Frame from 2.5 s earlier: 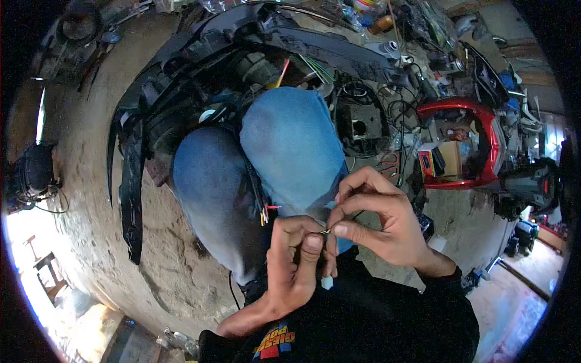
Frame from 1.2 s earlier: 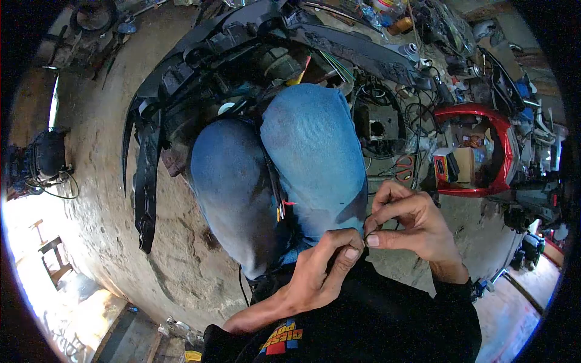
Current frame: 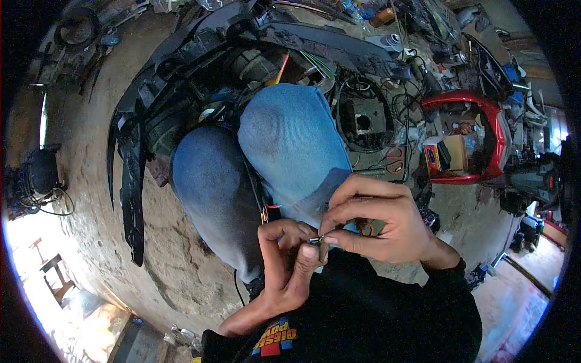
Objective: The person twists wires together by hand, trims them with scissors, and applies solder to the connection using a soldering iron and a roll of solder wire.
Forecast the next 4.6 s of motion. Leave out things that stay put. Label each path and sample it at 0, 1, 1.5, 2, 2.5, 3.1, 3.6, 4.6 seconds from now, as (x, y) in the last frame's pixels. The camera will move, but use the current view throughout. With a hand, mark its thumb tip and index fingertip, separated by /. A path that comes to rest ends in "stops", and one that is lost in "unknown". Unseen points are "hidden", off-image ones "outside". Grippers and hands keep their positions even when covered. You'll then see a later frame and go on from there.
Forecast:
short wire lead with white connector: (319, 243) (325, 253) (340, 260) (320, 276) (349, 282) (337, 279) (346, 271) (345, 249)
left hand: (315, 246)/(300, 230) (316, 247)/(321, 237) (316, 238)/(321, 232) (289, 258)/(299, 247) (327, 260)/(300, 247) (298, 255)/(290, 251) (326, 241)/(309, 238) (333, 233)/(323, 223)
right hand: (335, 241)/(327, 228) (334, 234)/(327, 224) (330, 223)/(328, 210) (333, 248)/(335, 230) (355, 259)/(360, 246) (353, 245)/(363, 230) (354, 243)/(362, 230) (377, 148)/(377, 141)

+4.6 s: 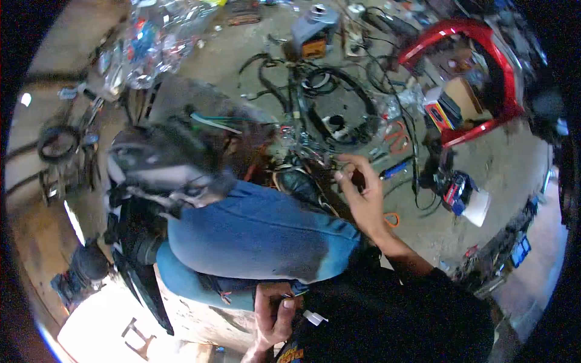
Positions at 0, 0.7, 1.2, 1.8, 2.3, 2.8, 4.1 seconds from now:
short wire lead with white connector: (305, 310) (165, 358) (123, 336) (111, 326) (108, 323) (103, 317) (109, 323)
black motorcycle headlight fairing: (136, 204) (130, 208) (124, 198) (146, 173) (146, 162) (123, 169) (139, 167)
orange and yellow lighter: (197, 160) (197, 160) (197, 160) (197, 169) (219, 83) (177, 109) (206, 165)
left hand: (288, 301)/(282, 290) outside (108, 350)/(107, 344) (94, 334)/(107, 331) (91, 329)/(103, 325) (95, 321)/(89, 320) (87, 329)/(100, 319)
right hand: (339, 172)/(339, 161) (166, 215)/(154, 103) (106, 212)/(83, 80) (207, 167)/(179, 170) (217, 101)/(193, 91) (158, 160)/(123, 109) (190, 186)/(173, 169)

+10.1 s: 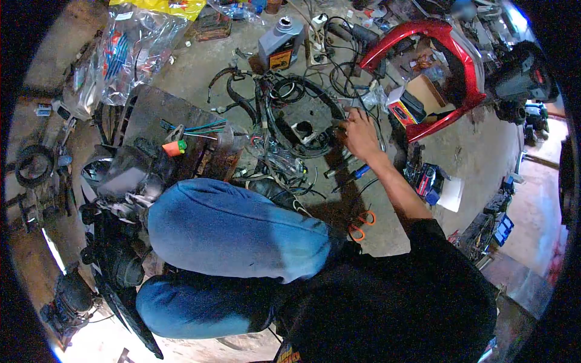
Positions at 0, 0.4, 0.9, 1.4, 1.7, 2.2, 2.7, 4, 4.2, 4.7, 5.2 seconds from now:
short wire lead with white connector: hidden hidden (213, 337) (216, 321) (215, 318) (213, 317) (222, 320) (216, 313) (216, 313) (221, 311) (226, 305)

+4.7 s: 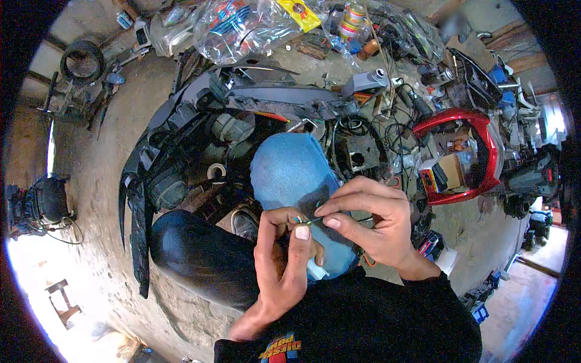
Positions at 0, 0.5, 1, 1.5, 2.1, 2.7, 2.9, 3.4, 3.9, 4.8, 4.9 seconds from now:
short wire lead with white connector: (304, 243) (306, 241) (307, 239) (303, 233) (302, 233) (305, 232) (307, 230) (309, 218) (359, 233) (296, 225) (299, 231)
thin black heat-shrink tube: (327, 218) (321, 221) (324, 215) (324, 219) (325, 217) (330, 215) (331, 212) (326, 210) (370, 225) (317, 205) (320, 211)
orange-handled scissors: (368, 259) (368, 259) hidden hidden hidden hidden hidden hidden (365, 258) (381, 261) (363, 255)
left hand: (300, 228)/(301, 221) (305, 228)/(302, 222) (306, 226)/(303, 222) (316, 225)/(308, 220) (314, 226)/(307, 222) (318, 223)/(311, 218) (322, 220)/(315, 214) (312, 215)/(309, 212) (362, 227)/(358, 225) (307, 217)/(295, 210) (312, 222)/(299, 215)
right hand: (329, 222)/(324, 209) (329, 224)/(326, 210) (333, 221)/(331, 202) (337, 219)/(337, 205) (339, 217)/(339, 203) (341, 217)/(341, 201) (342, 215)/(343, 198) (338, 219)/(341, 197) (365, 264)/(377, 256) (363, 266)/(372, 246) (349, 280)/(357, 250)

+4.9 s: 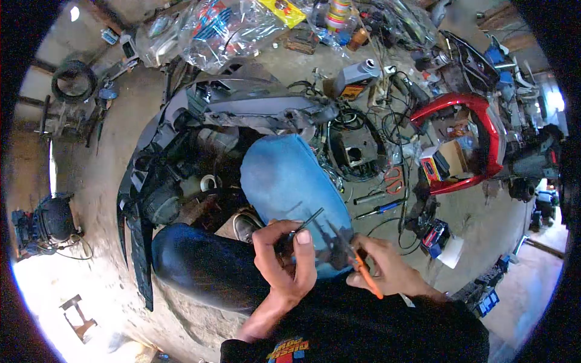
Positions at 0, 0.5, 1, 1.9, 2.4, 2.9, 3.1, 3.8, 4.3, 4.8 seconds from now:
short wire lead with white connector: (289, 241) (304, 246) (306, 243) (302, 253) (316, 250) (344, 256) (340, 249) (304, 259) (264, 266) (259, 254)
thin black heat-shrink tube: (310, 220) (326, 227) (328, 227) (316, 235) hidden hidden hidden (303, 241) (252, 247) (245, 231)
orange-handled scissors: (357, 260) (356, 262) (357, 262) (348, 266) (351, 268) (375, 257) (368, 259) hidden hidden hidden
left hand: (301, 232)/(288, 225) (314, 240)/(304, 231) (322, 235)/(308, 229) (314, 244)/(298, 242) (319, 249)/(297, 240) (337, 244)/(327, 237) (334, 233)/(328, 228) (301, 247)/(297, 239) (245, 254)/(243, 247) (233, 239)/(237, 231)
right hand: (346, 284)/(353, 254) (340, 287)/(355, 255) (343, 288)/(356, 258) (339, 294)/(350, 265) (344, 297)/(351, 270) (374, 257)/(379, 252) (373, 258)/(376, 253) (313, 247)/(312, 232) (310, 110)/(305, 96) (309, 125)/(304, 109)

